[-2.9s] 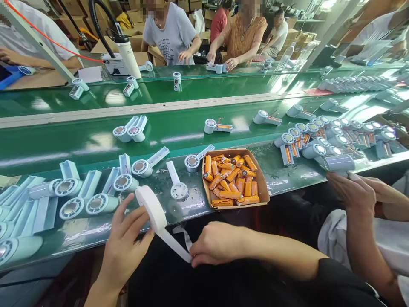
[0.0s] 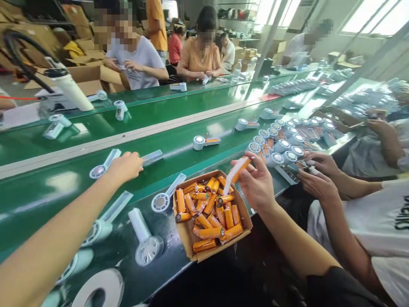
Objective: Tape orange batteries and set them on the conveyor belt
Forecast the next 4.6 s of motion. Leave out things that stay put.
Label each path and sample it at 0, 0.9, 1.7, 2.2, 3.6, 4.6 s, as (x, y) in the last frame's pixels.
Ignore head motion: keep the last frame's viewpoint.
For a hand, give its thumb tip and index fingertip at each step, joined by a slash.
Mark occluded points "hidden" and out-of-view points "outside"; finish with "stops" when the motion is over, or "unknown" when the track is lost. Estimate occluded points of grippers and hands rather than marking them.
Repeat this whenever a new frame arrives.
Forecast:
white tape roll: (98, 295) (98, 295) (98, 295) (98, 295) (143, 270) (139, 278)
light blue fan housing: hidden (166, 159) (171, 159) (178, 159) stops
orange battery: (239, 171) (169, 149) (173, 158) (187, 157) stops
right hand: (241, 171)/(245, 156) (176, 152)/(171, 146) (180, 166)/(179, 162) (180, 153)/(179, 152) unknown

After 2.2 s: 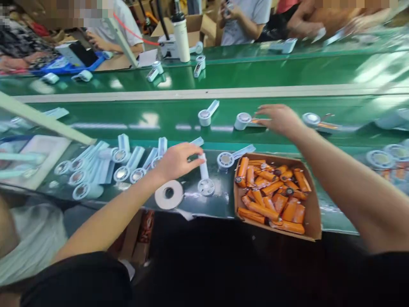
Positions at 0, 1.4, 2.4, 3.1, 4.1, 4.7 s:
white tape roll: (169, 194) (201, 195) (207, 196) (211, 196) (176, 189) (176, 189)
light blue fan housing: (208, 113) (208, 113) (208, 113) (208, 113) (208, 113) (241, 125)
orange battery: hidden hidden (253, 197) (242, 197) (310, 143) (289, 114)
left hand: (202, 162)/(201, 157) (189, 208)/(202, 197) (192, 201)/(207, 200) (194, 201)/(208, 201) (216, 153)/(219, 141) (224, 126)/(236, 130)

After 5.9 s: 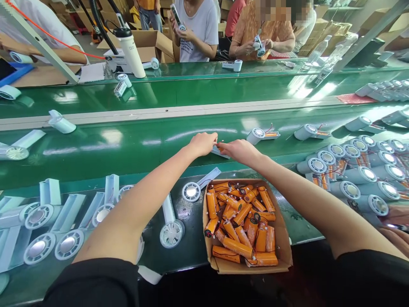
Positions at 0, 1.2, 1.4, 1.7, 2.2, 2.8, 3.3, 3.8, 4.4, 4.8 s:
white tape roll: (139, 249) (114, 282) (107, 281) (129, 264) (169, 261) (172, 272) (175, 283) (119, 278) (110, 291) (114, 285)
light blue fan housing: (215, 149) (269, 148) stops
orange battery: (221, 147) (282, 155) stops
orange battery: hidden hidden hidden (212, 235) (207, 298) (199, 295) (203, 269) outside outside outside
left hand: (214, 143)/(214, 144) (118, 300)/(112, 294) (109, 303)/(109, 303) (126, 281)/(132, 279) (153, 277)/(171, 274) (152, 288)/(170, 287) (173, 301)/(177, 303) (134, 291)/(120, 298) outside (120, 295)/outside
right hand: (221, 153)/(217, 148) (166, 291)/(169, 249) outside (215, 239)/(208, 230) (208, 287)/(196, 236) (200, 284)/(184, 249) (227, 245)/(230, 207) outside/(158, 283) outside outside/(195, 300)

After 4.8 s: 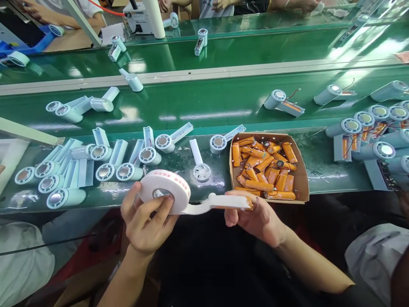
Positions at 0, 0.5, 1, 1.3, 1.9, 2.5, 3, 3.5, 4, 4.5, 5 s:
white tape roll: (164, 192) (189, 199) (152, 181) (164, 179) (164, 179) (164, 179) (164, 179) (162, 199) (146, 182) (185, 186) (210, 190)
light blue fan housing: (222, 141) (222, 141) (222, 141) (224, 130) (224, 113) (227, 112) (231, 107) (246, 104) stops
orange battery: (235, 202) (241, 193) (359, 128) (313, 134) (241, 99) (235, 112) (242, 112) (250, 111) (259, 109) stops
orange battery: hidden hidden hidden hidden hidden hidden hidden hidden hidden (237, 152) (260, 159)
left hand: (169, 198)/(176, 198) (191, 204)/(201, 208) (187, 175)/(189, 160) (221, 140)/(220, 135) (219, 113)/(220, 115) (226, 105)/(228, 107) (210, 123)/(212, 116) (159, 207)/(165, 199) (148, 193)/(149, 188) (178, 195)/(184, 193) (196, 198)/(208, 195)
right hand: (270, 232)/(230, 198) (231, 210)/(241, 183) (341, 125)/(391, 96) (307, 134)/(328, 118) (237, 101)/(237, 94) (232, 119)/(229, 114) (229, 105)/(236, 112) (195, 214)/(193, 198) (216, 258)/(219, 253) (236, 154)/(237, 150) (266, 167)/(262, 155)

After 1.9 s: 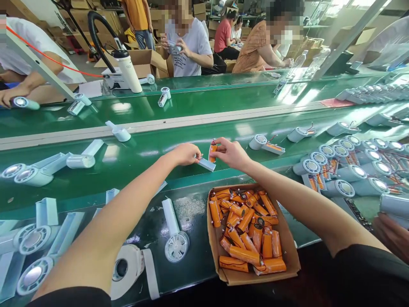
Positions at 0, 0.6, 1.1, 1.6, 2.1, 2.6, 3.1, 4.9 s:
white tape roll: (124, 269) (124, 269) (124, 269) outside (97, 290) (151, 287) (184, 286) (125, 288)
light blue fan housing: (200, 161) (204, 160) (206, 157) (216, 165) stops
orange battery: (213, 152) (211, 160) (217, 162) (223, 162) (231, 162) stops
orange battery: hidden hidden hidden hidden hidden (216, 218) (236, 279) hidden
left hand: (196, 161)/(197, 162) (202, 153)/(204, 154) (185, 181)/(187, 171) outside (102, 301)/(100, 299) (144, 298)/(151, 299) (170, 298)/(185, 291) (140, 304)/(142, 286)
right hand: (210, 154)/(210, 147) (209, 166)/(206, 160) (204, 155)/(211, 161) outside outside (216, 212)/(217, 205) (243, 263)/(239, 235) unknown

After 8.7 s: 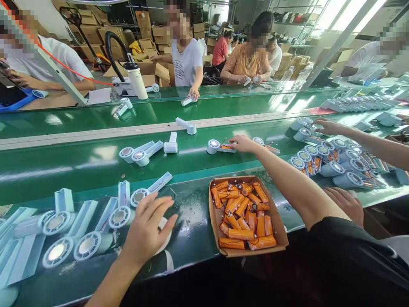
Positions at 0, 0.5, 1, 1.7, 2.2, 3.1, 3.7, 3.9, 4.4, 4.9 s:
white tape roll: (160, 235) hidden hidden hidden (158, 232) (161, 249) (194, 255) (195, 258) (190, 263) (197, 254)
light blue fan housing: (219, 148) (225, 146) (227, 146) (236, 144) (232, 146) (244, 168) stops
orange battery: (228, 148) (227, 144) (231, 142) (238, 141) (241, 147) (253, 168) stops
orange battery: hidden hidden hidden hidden hidden (232, 220) (225, 227) (224, 231) (216, 246) (229, 220)
left hand: (172, 213)/(176, 200) (228, 154)/(222, 150) (232, 153)/(226, 150) (234, 153)/(229, 148) (215, 176)/(212, 170) (154, 264)/(164, 258) (178, 266)/(195, 258) (176, 269)/(195, 264) (175, 269)/(189, 273) (194, 260)/(203, 252)
right hand: (224, 143)/(226, 143) (227, 146)/(224, 148) (230, 142)/(227, 145) (230, 148)/(235, 148) (239, 140)/(246, 143) (237, 238)/(237, 235) (223, 237)/(244, 231) (221, 233)/(239, 240) (215, 266)/(203, 238) (223, 226)/(227, 214)

